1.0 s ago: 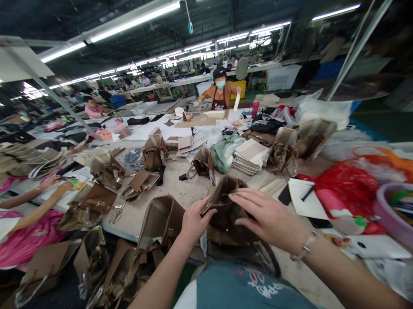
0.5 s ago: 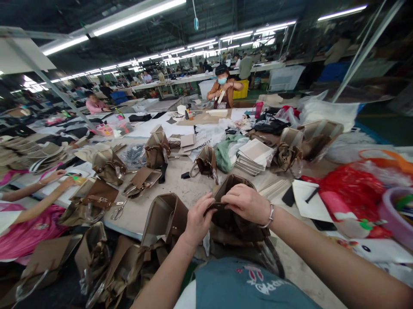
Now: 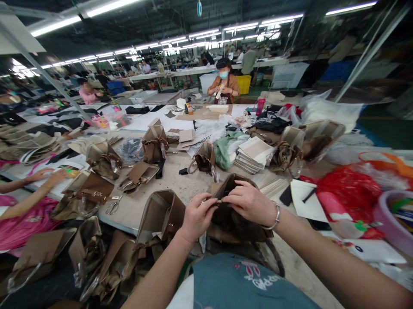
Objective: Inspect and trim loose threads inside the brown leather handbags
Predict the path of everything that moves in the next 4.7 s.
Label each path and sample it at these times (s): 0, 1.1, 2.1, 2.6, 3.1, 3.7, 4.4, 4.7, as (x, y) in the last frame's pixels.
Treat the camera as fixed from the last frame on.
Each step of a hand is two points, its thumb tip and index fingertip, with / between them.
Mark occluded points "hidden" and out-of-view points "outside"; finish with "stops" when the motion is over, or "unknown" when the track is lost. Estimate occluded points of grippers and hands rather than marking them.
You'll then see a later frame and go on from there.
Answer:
left hand: (213, 208)/(217, 201) (214, 202)/(202, 185) (214, 196)/(204, 182) (215, 198)/(206, 183) (218, 201)/(210, 184) (220, 195)/(217, 186) (221, 187)/(220, 190) (222, 188)/(220, 191)
right hand: (231, 204)/(223, 202) (219, 194)/(221, 195) (228, 188)/(229, 188) (228, 184)/(226, 178) (226, 182)/(228, 183) (226, 182)/(229, 183) (232, 186)/(229, 173) (237, 178)/(235, 172)

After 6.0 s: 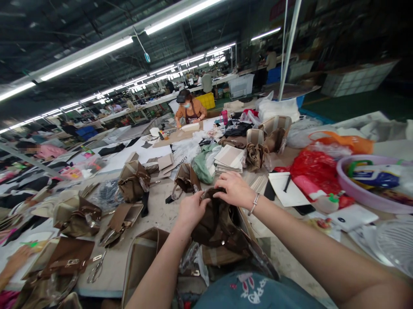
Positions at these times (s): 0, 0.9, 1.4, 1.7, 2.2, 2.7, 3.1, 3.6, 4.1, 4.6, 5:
left hand: (208, 200)/(205, 194) (209, 190)/(206, 194) (185, 200)/(187, 207) (184, 203)/(186, 209) (195, 220)/(196, 203) (209, 211)/(209, 212) (211, 214)/(211, 213) (210, 203)/(213, 197) (214, 208)/(215, 208) (213, 199)/(211, 200) (211, 193)/(206, 197)
right hand: (215, 195)/(217, 190) (235, 233)/(238, 197) (230, 202)/(227, 190) (226, 200)/(235, 203) (227, 205)/(230, 205) (226, 209)/(218, 192) (222, 208)/(219, 208) (223, 201)/(218, 194) (223, 201)/(222, 200) (224, 196)/(223, 188) (222, 194)/(220, 192)

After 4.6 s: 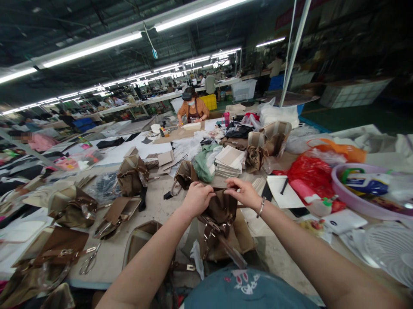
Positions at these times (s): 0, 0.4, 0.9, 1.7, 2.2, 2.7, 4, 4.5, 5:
brown leather handbag: (221, 226) (222, 225) (222, 225) (216, 223) (215, 226) (213, 227) (214, 225) (206, 219) (197, 213)
left hand: (215, 194)/(212, 195) (213, 189)/(208, 193) (213, 187)/(208, 191) (205, 193)/(202, 196) (204, 189)/(201, 190) (204, 189)/(201, 191) (198, 187)/(196, 190) unknown
right hand: (226, 192)/(224, 185) (224, 190)/(222, 189) (223, 188)/(224, 192) (215, 188)/(221, 192) (214, 191)/(221, 196) (211, 198)/(216, 192) (204, 196)/(208, 187) unknown

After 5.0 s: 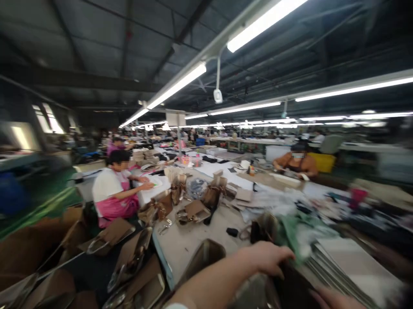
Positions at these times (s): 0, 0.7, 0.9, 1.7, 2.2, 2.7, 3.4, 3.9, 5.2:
brown leather handbag: (284, 288) outside outside outside outside outside outside outside outside
left hand: (283, 279)/(295, 263) (297, 270)/(295, 269) (299, 269)/(296, 268) (288, 269)/(290, 260) (291, 265)/(297, 263) (299, 266)/(300, 269) (295, 263)/(297, 269) (293, 266)/(297, 252) (292, 267)/(296, 264)
right hand: (300, 269)/(302, 278) (314, 285)/(325, 300) (314, 287)/(320, 290) (310, 273)/(316, 284) (311, 275)/(318, 287) (311, 276)/(317, 287) (304, 274)/(300, 262) (302, 270)/(304, 272) (304, 269)/(302, 273)

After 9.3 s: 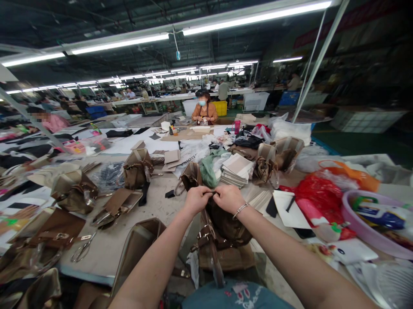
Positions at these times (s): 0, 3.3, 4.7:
left hand: (211, 194)/(214, 194) (222, 244)/(206, 218) (198, 235)/(203, 220)
right hand: (215, 194)/(217, 196) (223, 252)/(226, 220) (257, 258)/(245, 240)

